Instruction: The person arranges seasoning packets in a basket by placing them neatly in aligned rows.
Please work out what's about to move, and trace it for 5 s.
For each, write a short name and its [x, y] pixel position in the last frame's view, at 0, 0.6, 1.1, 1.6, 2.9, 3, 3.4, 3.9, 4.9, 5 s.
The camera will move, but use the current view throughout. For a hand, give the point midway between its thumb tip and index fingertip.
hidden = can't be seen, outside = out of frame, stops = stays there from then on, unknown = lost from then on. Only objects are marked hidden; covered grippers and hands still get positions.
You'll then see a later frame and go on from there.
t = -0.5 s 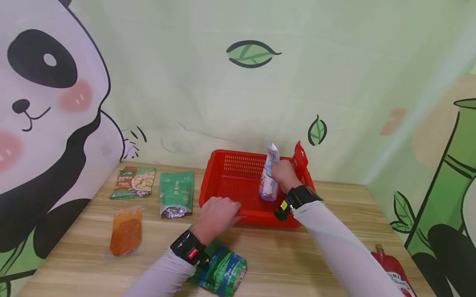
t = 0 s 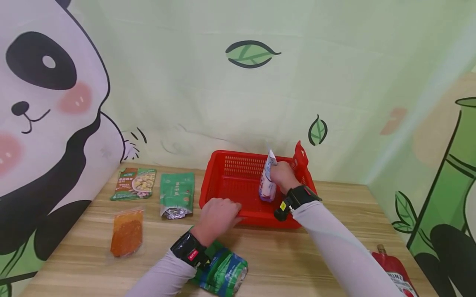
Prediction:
right hand: [264, 167] [263, 178] [262, 182] [262, 182] [266, 183] [267, 184] [267, 185] [270, 184] [271, 202] [269, 208]

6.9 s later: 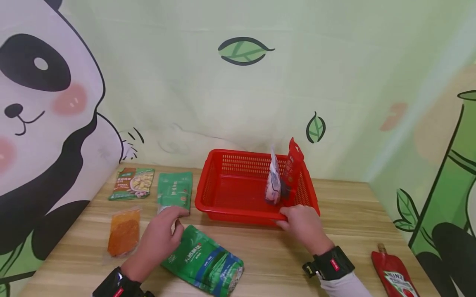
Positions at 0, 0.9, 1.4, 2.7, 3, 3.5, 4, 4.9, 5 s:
left hand: [187, 212] [181, 224] [187, 224] [192, 227] [196, 227] [197, 233] [198, 231] [201, 233] [203, 231]

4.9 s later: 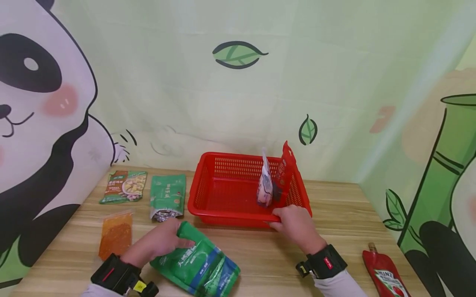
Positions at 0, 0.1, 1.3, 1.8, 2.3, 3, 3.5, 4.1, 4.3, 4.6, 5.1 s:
green and blue salt pouch: [196, 262] [197, 261] [214, 241] [219, 235] [225, 233] [227, 233] [236, 224] [247, 198] [247, 196] [245, 194] [240, 185]
left hand: [195, 235] [197, 234] [219, 222] [223, 217] [230, 217] [232, 216] [242, 199] [242, 200] [248, 201] [248, 197] [249, 194]
right hand: [264, 216] [264, 216] [263, 216] [242, 215] [223, 234] [217, 232] [222, 221] [237, 209] unknown

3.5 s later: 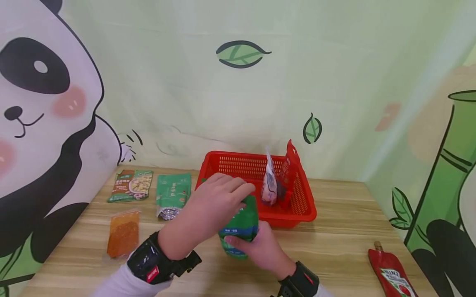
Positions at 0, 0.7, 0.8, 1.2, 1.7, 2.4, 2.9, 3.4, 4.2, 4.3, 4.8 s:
green and blue salt pouch: [240, 222] [252, 196] [252, 194] [250, 192] [244, 184] [242, 185] [236, 179] [239, 172] [244, 176] [245, 177] [247, 178]
left hand: [247, 197] [246, 199] [252, 199] [252, 195] [253, 193] [239, 190] [234, 178] [237, 168] [244, 172] [245, 173] [247, 174]
right hand: [227, 219] [241, 207] unknown

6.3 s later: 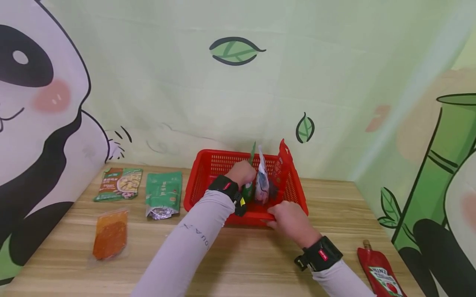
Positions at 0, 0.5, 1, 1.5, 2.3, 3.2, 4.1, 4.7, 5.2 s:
left hand: [249, 172] [253, 169] [258, 179] [257, 181] [246, 179] [178, 179] [164, 200] [162, 196] [165, 196]

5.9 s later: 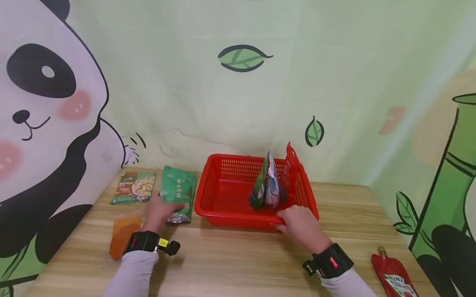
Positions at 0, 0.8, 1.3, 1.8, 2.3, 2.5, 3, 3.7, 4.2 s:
teal pouch with silver bottom: [178, 194] [166, 186] [193, 192] [229, 201] [250, 209] [251, 211] [254, 210] [261, 202] [261, 194]
left hand: [180, 196] [174, 189] [194, 195] [227, 202] [245, 210] [247, 212] [247, 212] [243, 197] [260, 200]
right hand: [271, 221] [271, 221] [263, 214] [252, 197] [248, 195] [245, 197] [245, 197] [251, 192] unknown

